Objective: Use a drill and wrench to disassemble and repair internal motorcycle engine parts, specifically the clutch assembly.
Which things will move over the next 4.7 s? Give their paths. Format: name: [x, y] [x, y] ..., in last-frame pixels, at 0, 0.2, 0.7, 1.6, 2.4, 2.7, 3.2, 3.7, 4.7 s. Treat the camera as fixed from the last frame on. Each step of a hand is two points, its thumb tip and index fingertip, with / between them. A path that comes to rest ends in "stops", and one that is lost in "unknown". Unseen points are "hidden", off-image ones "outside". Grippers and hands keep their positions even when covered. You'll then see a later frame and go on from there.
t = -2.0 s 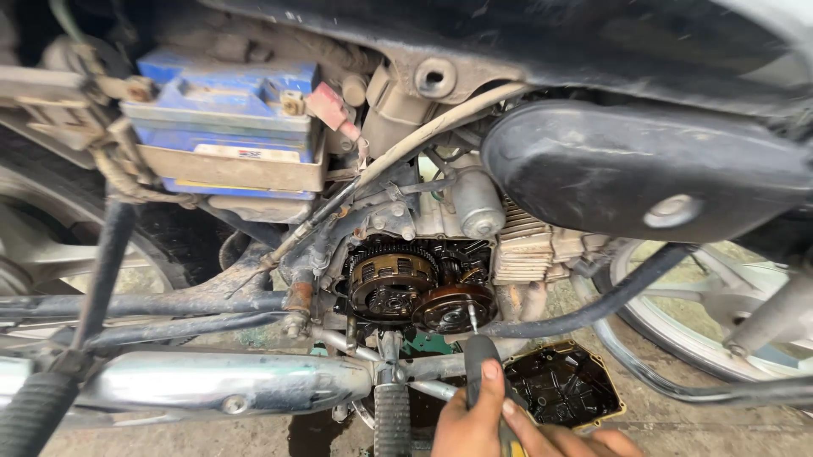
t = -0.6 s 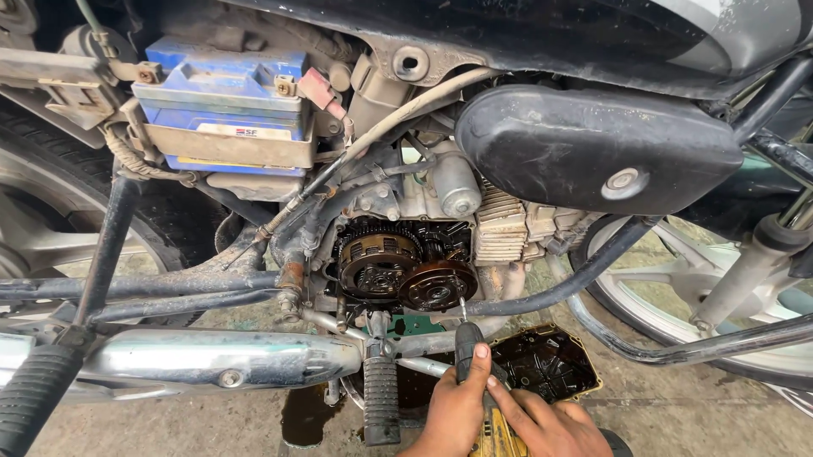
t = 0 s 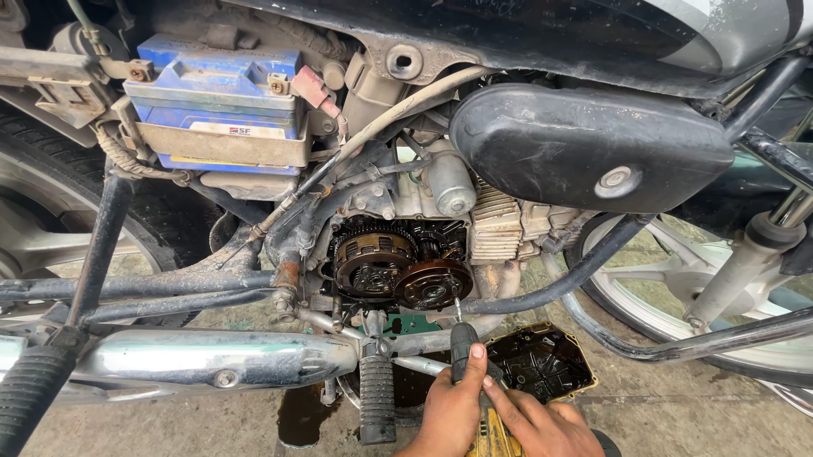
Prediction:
yellow cordless drill: [489, 425] [490, 424] [496, 422] [488, 409] [484, 404] [482, 404] [477, 402] [487, 405] [448, 415]
left hand: [478, 349]/[480, 378] [479, 347]/[479, 376] [489, 352]/[475, 377] [465, 320]/[480, 348] [468, 309]/[479, 336] [465, 307]/[481, 331] [492, 325]/[481, 330] [489, 331]/[473, 326] [465, 343]/[448, 336]
right hand: [508, 433]/[494, 381] [508, 435]/[495, 379] [509, 428]/[507, 375] [514, 432]/[519, 377] [521, 422]/[515, 385] [521, 423]/[515, 385] [506, 426]/[502, 378] [511, 424]/[502, 354] [445, 447]/[463, 399]

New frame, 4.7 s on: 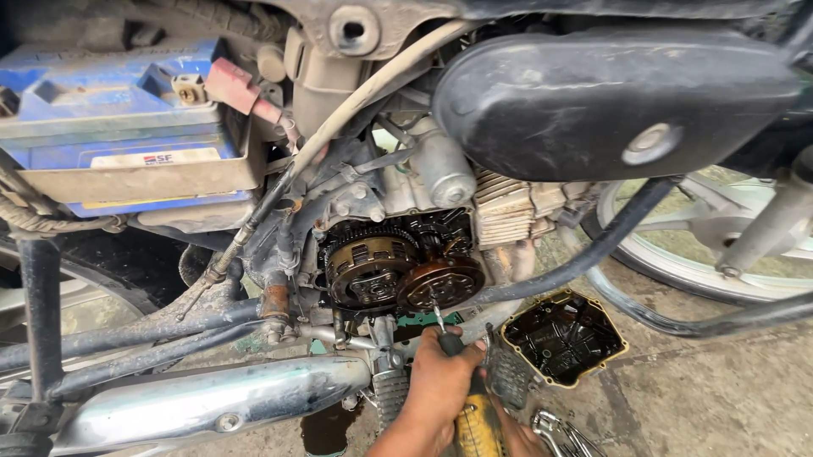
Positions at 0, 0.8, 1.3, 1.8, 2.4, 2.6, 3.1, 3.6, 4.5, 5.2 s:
yellow cordless drill: [475, 416] [489, 414] outside [544, 400] [522, 384] [514, 389] [492, 406] [493, 401] [511, 391] [504, 394]
left hand: [484, 344]/[463, 337] [483, 320]/[477, 333] [501, 396]/[484, 400] [535, 349]/[511, 346] [509, 314]/[493, 309] [504, 319]/[490, 309] [508, 335]/[485, 310] [507, 338]/[486, 310] [517, 333]/[484, 301] [506, 332]/[479, 298]

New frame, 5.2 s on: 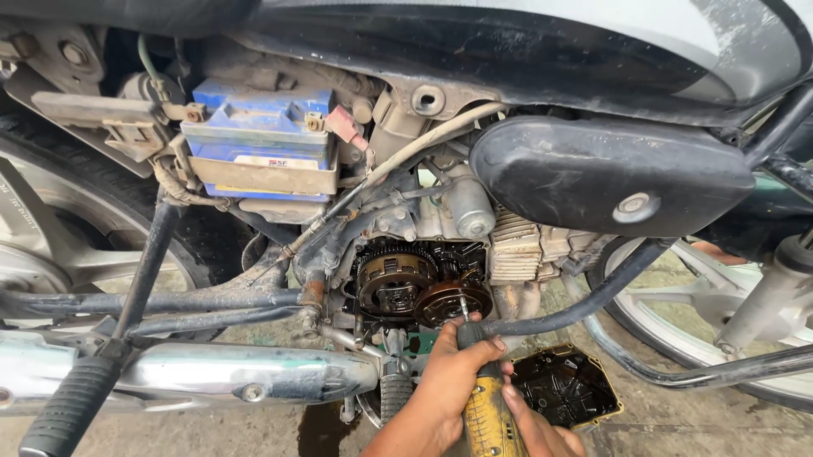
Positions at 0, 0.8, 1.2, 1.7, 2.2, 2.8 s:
right hand: [509, 433]/[517, 389] [526, 433]/[521, 395] [538, 439]/[522, 399] [510, 431]/[518, 386] [506, 433]/[518, 385] [530, 427]/[525, 389]

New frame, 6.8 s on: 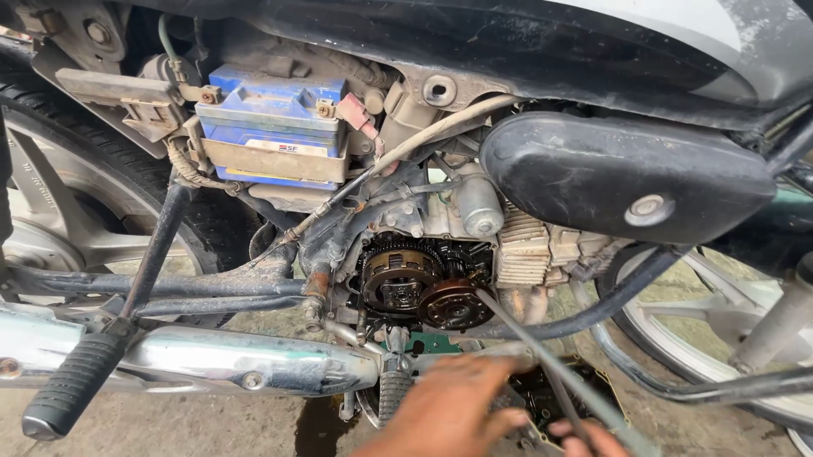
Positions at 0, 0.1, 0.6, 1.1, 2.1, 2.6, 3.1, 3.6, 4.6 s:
T-handle socket wrench: [561, 394] [564, 404] [522, 388] [526, 392] [533, 364] [529, 364] [525, 432] [536, 397] [517, 423]
left hand: [523, 420]/[519, 372] [477, 424]/[470, 389] [444, 425]/[431, 415] [446, 419]/[430, 417] [445, 418]/[429, 416] [447, 417]/[428, 417] [446, 416]/[436, 414] [449, 417]/[429, 417] [446, 418]/[429, 418]
right hand: [571, 440]/[567, 425] [585, 440]/[578, 423] [578, 417]/[565, 376] [600, 412]/[567, 376] [600, 403]/[576, 365] [607, 401]/[575, 366] [595, 423]/[584, 403] [582, 410]/[593, 398] [563, 430]/[575, 413]

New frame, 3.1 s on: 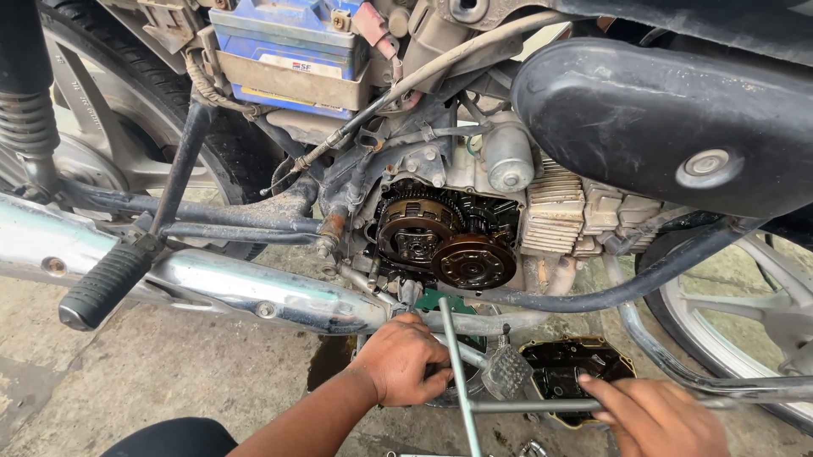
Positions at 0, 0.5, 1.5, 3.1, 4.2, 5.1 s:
T-handle socket wrench: [527, 406] [545, 374] [520, 397] [521, 404] [536, 358] [545, 365]
right hand: [604, 407]/[595, 385] [592, 393]/[607, 382] [569, 410]/[584, 394] [566, 410]/[584, 400] [585, 391]/[600, 392] [581, 392]/[608, 389]

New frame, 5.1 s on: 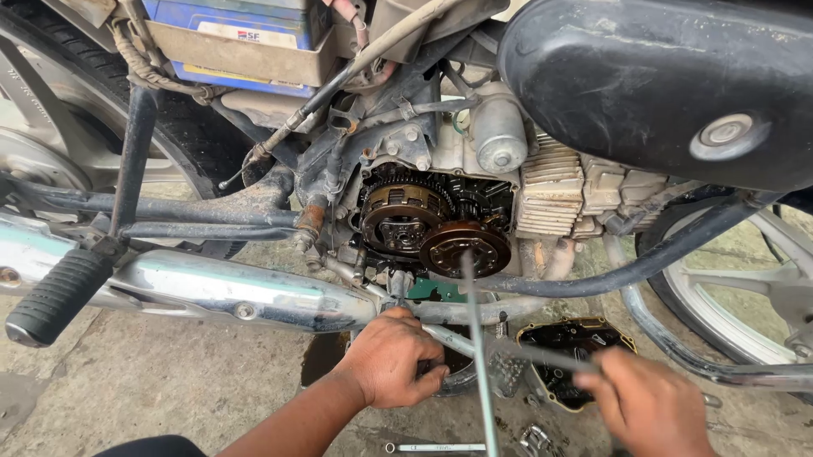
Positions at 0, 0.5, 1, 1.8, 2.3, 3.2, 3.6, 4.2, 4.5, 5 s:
T-handle socket wrench: [536, 354] [522, 385] [530, 346] [535, 390] [533, 357] [495, 357] [480, 367] [476, 370] [482, 365] [487, 341]
right hand: [574, 380]/[602, 376] [567, 389]/[589, 382] [573, 370]/[605, 364] [577, 388]/[603, 377] [576, 380]/[603, 369] [541, 385]/[531, 347] [559, 382]/[521, 354] [555, 385]/[515, 352] [554, 382]/[521, 348] [549, 364]/[518, 326]

